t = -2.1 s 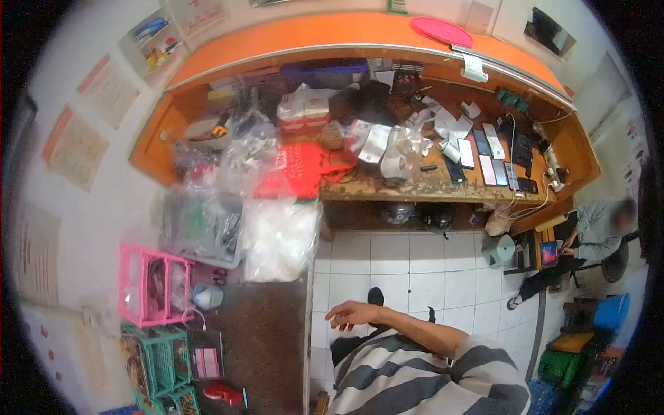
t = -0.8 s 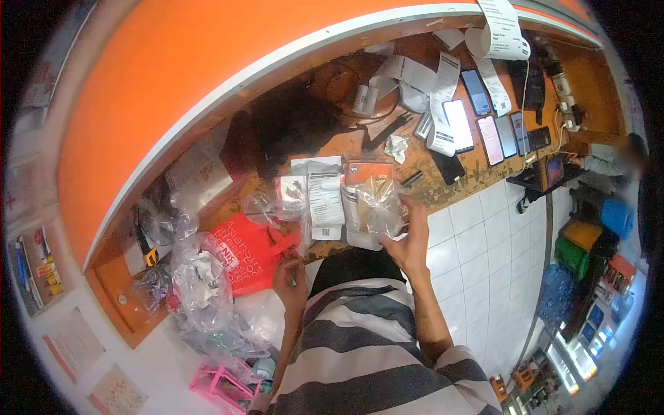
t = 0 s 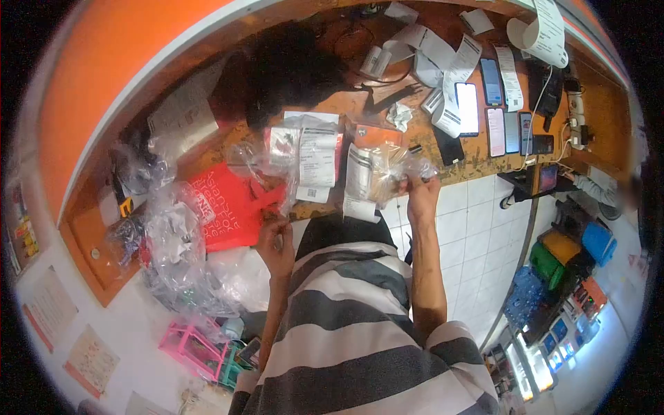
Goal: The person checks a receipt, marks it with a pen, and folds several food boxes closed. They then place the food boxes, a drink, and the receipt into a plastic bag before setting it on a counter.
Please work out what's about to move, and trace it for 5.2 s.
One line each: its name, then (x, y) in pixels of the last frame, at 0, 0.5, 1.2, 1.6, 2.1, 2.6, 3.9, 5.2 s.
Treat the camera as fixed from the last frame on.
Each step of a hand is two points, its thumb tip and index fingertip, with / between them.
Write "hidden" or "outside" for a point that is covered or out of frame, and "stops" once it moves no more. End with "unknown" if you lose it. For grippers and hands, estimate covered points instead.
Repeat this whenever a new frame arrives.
clear bag of tan food packets with receipt: (377, 176) (394, 176) (396, 174) (376, 171) (396, 164) (386, 172) (370, 174) (359, 182)
left hand: (286, 228)/(285, 223) (283, 233)/(282, 232) (276, 235)/(274, 231) (215, 191)/(205, 187) (169, 153)/(148, 148) (182, 150)/(167, 143) (186, 177)/(170, 173) (297, 221)/(292, 210)
right hand: (409, 166)/(406, 167) (419, 171)/(419, 168) (423, 169)/(424, 170) (398, 171)/(398, 166) (416, 159)/(412, 148) (392, 159)/(392, 146) (390, 176)/(390, 159) (382, 193)/(373, 173)

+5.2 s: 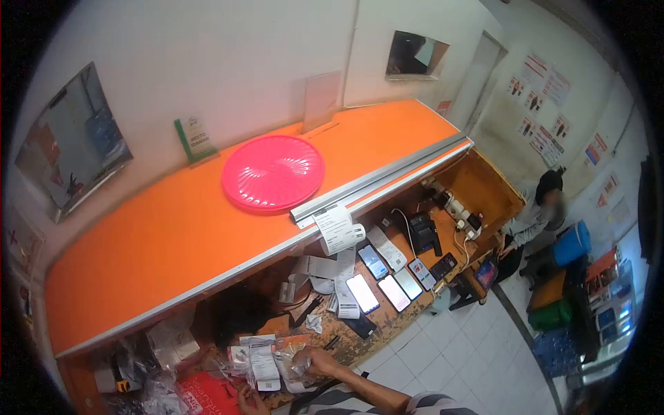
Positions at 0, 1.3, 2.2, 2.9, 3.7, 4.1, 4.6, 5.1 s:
left hand: (255, 393)/(250, 387) outside unknown
right hand: (307, 370)/(296, 360) outside outside outside outside outside outside (228, 395)/(225, 389)

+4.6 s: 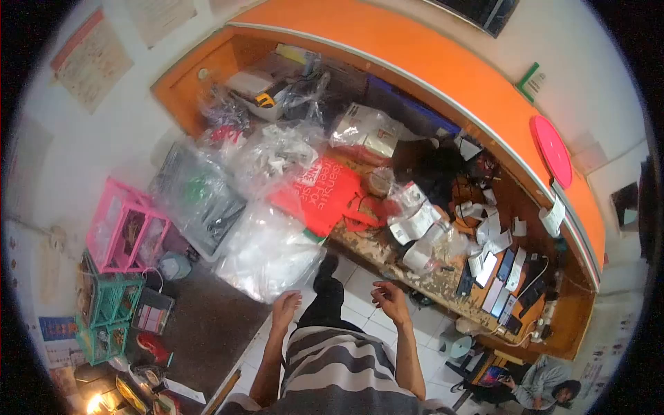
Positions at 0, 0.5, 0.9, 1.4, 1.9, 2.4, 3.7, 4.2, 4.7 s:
bagged stack of cream and red food boxes: (366, 135) (368, 133) (364, 139) (364, 133) (334, 119) (313, 179) (366, 180) stops
left hand: (296, 296)/(298, 292) (338, 158)/(336, 145) (322, 159)/(320, 151) (353, 171)/(341, 160) (308, 174)/(308, 177) (276, 202)/(274, 206) (365, 205)/(353, 197) (409, 283)/(403, 276) (427, 310)/(421, 303)
right hand: (374, 293)/(374, 285) (409, 198)/(408, 194) (400, 159)/(406, 146) (371, 119)/(372, 122) (328, 133)/(326, 122) (299, 181)/(292, 161) (504, 279)/(504, 269) (500, 294)/(498, 295) (481, 282)/(482, 276)

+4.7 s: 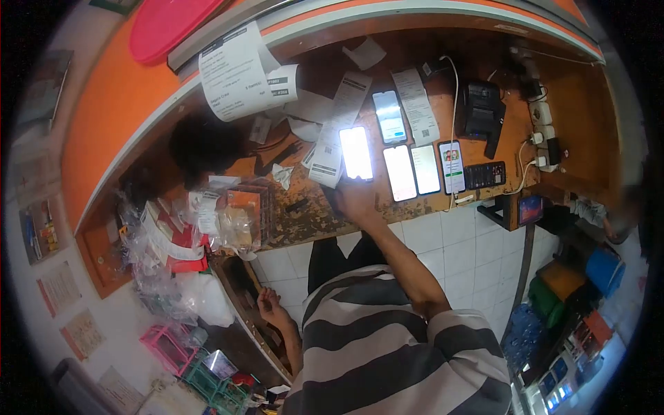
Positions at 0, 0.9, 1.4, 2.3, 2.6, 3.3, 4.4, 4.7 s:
long white printed receipt: (337, 130) (314, 109) (315, 203) (311, 203) (307, 211) (300, 205) (304, 216) (302, 217)
left hand: (271, 295)/(265, 289) (273, 297)/(266, 291) (291, 243)/(307, 230) (266, 190)/(259, 165) (248, 186)/(245, 166) (237, 187)/(226, 166) (230, 185)/(224, 167) (228, 184)/(222, 167)
right hand: (346, 190)/(344, 179) (294, 118)/(294, 110) (321, 215)/(310, 204) (363, 246)/(361, 238) (367, 248)/(365, 239) (381, 253)/(376, 237) (381, 265)/(376, 244) (382, 268)/(376, 245)

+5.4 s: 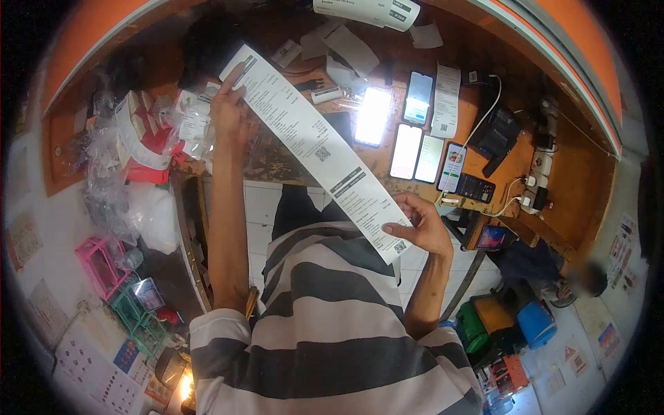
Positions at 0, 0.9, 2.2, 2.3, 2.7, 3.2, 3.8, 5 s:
bagged red food box and drink with receipt: (193, 118) (193, 118) (193, 118) (193, 118) (193, 118) (193, 118) (194, 117) (140, 151)
long white printed receipt: (316, 150) (293, 149) (330, 105) (355, 77) (355, 35) (325, 47) stops
left hand: (245, 87)/(245, 67) (265, 130)/(261, 105) (255, 140)/(256, 111) (260, 164)/(262, 135) (171, 178)/(172, 160) (174, 125)/(177, 104) (177, 128)/(180, 112) (111, 182)/(112, 174)
right hand: (386, 231)/(387, 206) (350, 186)/(349, 180) (367, 133)/(368, 129) (381, 96)/(381, 95) (376, 48)/(382, 43) (284, 135)/(303, 130) (268, 142)/(283, 138) (142, 148)/(179, 113)

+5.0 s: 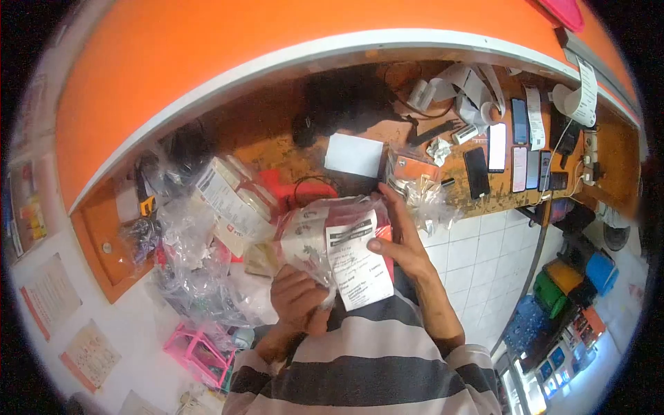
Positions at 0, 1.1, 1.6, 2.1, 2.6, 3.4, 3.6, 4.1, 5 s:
bagged red food box and drink with receipt: (334, 245) (335, 256) (318, 312) (105, 132) (103, 18) (62, 82) (62, 82) (62, 82) hidden
left hand: (328, 304)/(324, 292) (322, 323)/(321, 311) (216, 402)/(206, 390) unknown
right hand: (367, 244)/(387, 187) (376, 266)/(393, 189) (426, 260)/(408, 172) (461, 229)/(464, 182) (382, 188)/(380, 157) (328, 281)/(321, 257) (334, 299)/(326, 283) (340, 362)/(335, 358) (324, 389)/(322, 386)

